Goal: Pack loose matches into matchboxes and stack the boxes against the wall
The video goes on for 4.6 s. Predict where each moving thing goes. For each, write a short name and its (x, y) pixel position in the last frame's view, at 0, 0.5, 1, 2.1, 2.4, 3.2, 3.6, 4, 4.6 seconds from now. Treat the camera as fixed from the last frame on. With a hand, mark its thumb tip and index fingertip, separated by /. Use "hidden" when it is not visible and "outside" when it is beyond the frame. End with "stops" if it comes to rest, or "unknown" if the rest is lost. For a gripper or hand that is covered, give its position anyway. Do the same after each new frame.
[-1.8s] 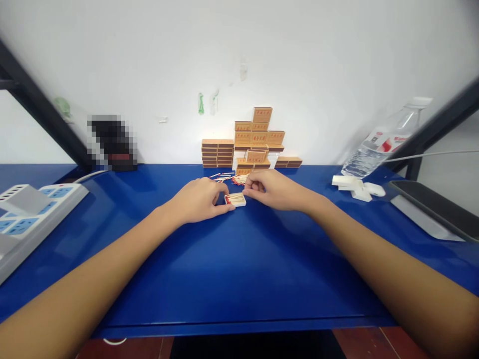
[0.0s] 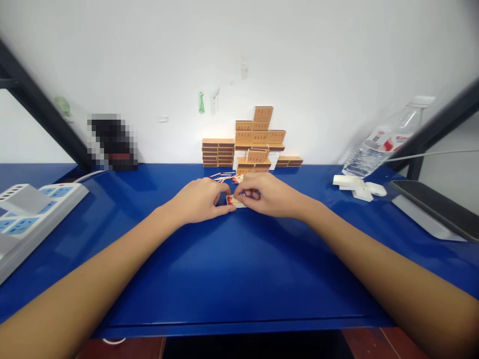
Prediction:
white matchbox tray with matches: (235, 201) (234, 201) (239, 200) (234, 188) (231, 181) (229, 183) (230, 179) (231, 180) (227, 176)
orange matchbox sleeve: (296, 159) (296, 159) hidden (306, 143) (270, 149) (264, 161) (249, 173) (248, 174) (242, 172)
left hand: (235, 208)/(225, 203) (236, 208)/(225, 203) (237, 208)/(229, 202) (232, 196)/(225, 193) (229, 190)/(222, 186) (226, 192)/(219, 189) (229, 188)/(224, 183) (230, 188)/(227, 181) (231, 187)/(227, 177)
right hand: (240, 199)/(238, 203) (238, 202)/(238, 203) (282, 161)/(282, 166) (309, 143)/(308, 150) (273, 151)/(280, 160) (267, 152)/(279, 166) (248, 163)/(261, 177) (248, 165)/(258, 178) (246, 166)/(251, 166)

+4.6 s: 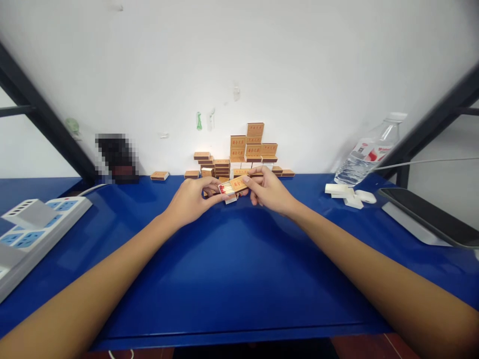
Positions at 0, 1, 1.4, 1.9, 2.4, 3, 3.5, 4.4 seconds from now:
orange matchbox sleeve: (237, 184) (231, 196) (236, 187) (219, 147) (228, 150) (228, 146) stops
orange matchbox: (159, 176) (159, 176) (159, 176) (159, 176) (159, 176) (159, 176) (159, 176) (162, 150)
orange matchbox: (202, 155) (202, 155) (202, 155) hidden hidden (201, 154) (212, 153) (205, 159)
left hand: (228, 199)/(224, 189) (237, 215)/(227, 186) (237, 199)/(231, 186) (215, 159)/(207, 155) (218, 158)/(215, 156) (209, 160)/(195, 153) (218, 159)/(209, 154) (172, 159)/(157, 154)
right hand: (241, 179)/(246, 178) (226, 194)/(219, 201) (235, 184)/(229, 194) (238, 189)/(240, 194) (235, 192)/(237, 197) (235, 194)/(237, 201) stops

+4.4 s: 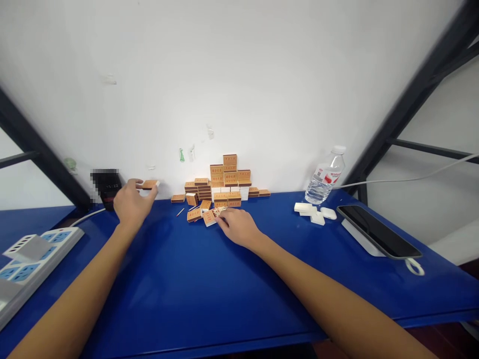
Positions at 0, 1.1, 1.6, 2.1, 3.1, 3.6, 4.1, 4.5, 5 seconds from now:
orange matchbox: (150, 184) (188, 182) stops
orange matchbox: (178, 198) (178, 198) (180, 199) (192, 194) (217, 183) (216, 181) stops
orange matchbox: (195, 214) (195, 214) (195, 214) (195, 214) (195, 214) (195, 214) (195, 214) (196, 213) (198, 195)
left hand: (159, 189)/(147, 185) (178, 206)/(171, 205) (183, 203)/(179, 201) unknown
right hand: (217, 218)/(221, 223) (217, 220)/(220, 225) (217, 220)/(221, 223) (218, 219)/(222, 224) (218, 218)/(222, 223) (218, 219)/(222, 223) (218, 218)/(221, 222) (225, 211)/(228, 216) (226, 212)/(229, 217)

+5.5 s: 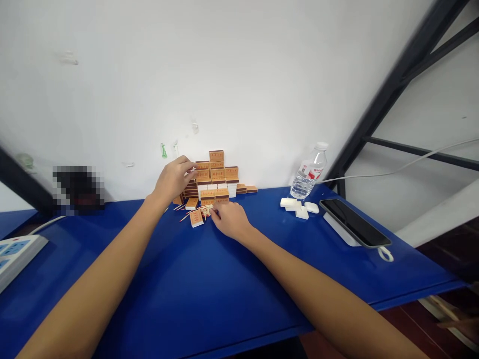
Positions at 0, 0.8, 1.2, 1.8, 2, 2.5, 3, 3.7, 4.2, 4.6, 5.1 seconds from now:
orange matchbox: (196, 218) (196, 218) (196, 218) (197, 220) (197, 224) (195, 233) (195, 233) (197, 234) (196, 232) (201, 218) (223, 207)
orange matchbox: (177, 200) (177, 200) (177, 200) (176, 200) (176, 199) (175, 199) (175, 199) (176, 200) (172, 203) (163, 195) (159, 191)
left hand: (196, 172)/(198, 169) (198, 173)/(195, 173) (181, 212)/(177, 213) (177, 205)/(182, 195) (173, 200)/(170, 196) (181, 201)/(177, 200) (184, 205)/(181, 194) (179, 206)/(179, 193) (176, 202)/(178, 198) (166, 195)/(168, 187) (160, 194)/(162, 188)
right hand: (213, 211)/(216, 216) (220, 202)/(223, 208) (223, 205)/(224, 208) (194, 230)/(190, 217) (193, 233)/(191, 215) (190, 247)/(187, 226) (189, 247)/(189, 228) (191, 248)/(193, 229) (192, 246)/(189, 225) (196, 232)/(196, 213) (215, 211)/(225, 208)

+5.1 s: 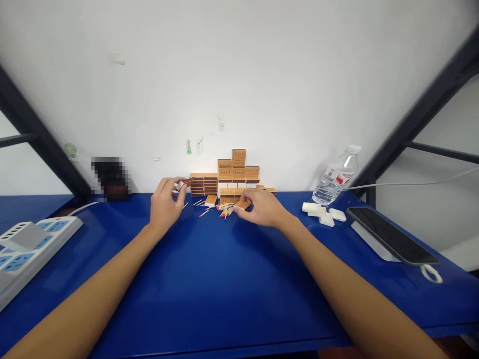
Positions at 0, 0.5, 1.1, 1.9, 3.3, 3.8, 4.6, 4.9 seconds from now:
orange matchbox: (242, 204) (260, 197) (255, 202) (256, 201) (270, 177) (259, 162) (253, 164) (252, 164)
orange matchbox: (184, 183) (186, 190) (197, 194) (202, 198) stops
left hand: (184, 186)/(185, 181) (184, 187)/(182, 185) (195, 193)/(194, 189) (201, 197)/(201, 191) stops
right hand: (235, 208)/(244, 206) (257, 197)/(266, 197) (252, 206)/(262, 206) (252, 205)/(262, 202) (270, 175)/(267, 172) (259, 161)/(262, 158) (258, 163)/(258, 163) (258, 162)/(255, 163)

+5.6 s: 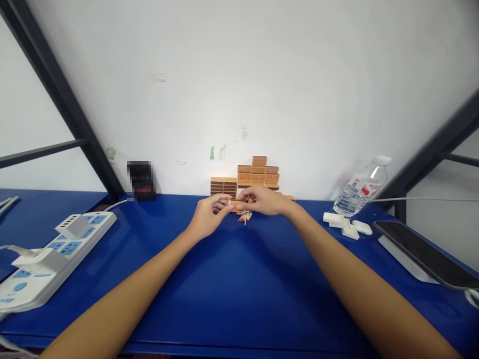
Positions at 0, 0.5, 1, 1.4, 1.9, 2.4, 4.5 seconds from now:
orange matchbox: (237, 204) (264, 180) (260, 181) stops
orange matchbox: (230, 205) (230, 205) (230, 205) (230, 205) (227, 204) (227, 197) (218, 175)
left hand: (234, 206)/(233, 199) (232, 210)/(235, 209) (225, 206)/(227, 205) (212, 198)/(214, 194) (213, 199)/(215, 196) (223, 197)/(224, 194) (221, 180)/(222, 176)
right hand: (236, 208)/(237, 209) (267, 182)/(268, 180) (265, 179)/(264, 177) (235, 208)/(233, 205) (231, 202)/(229, 200) (237, 197)/(237, 188) (273, 197)/(270, 181)

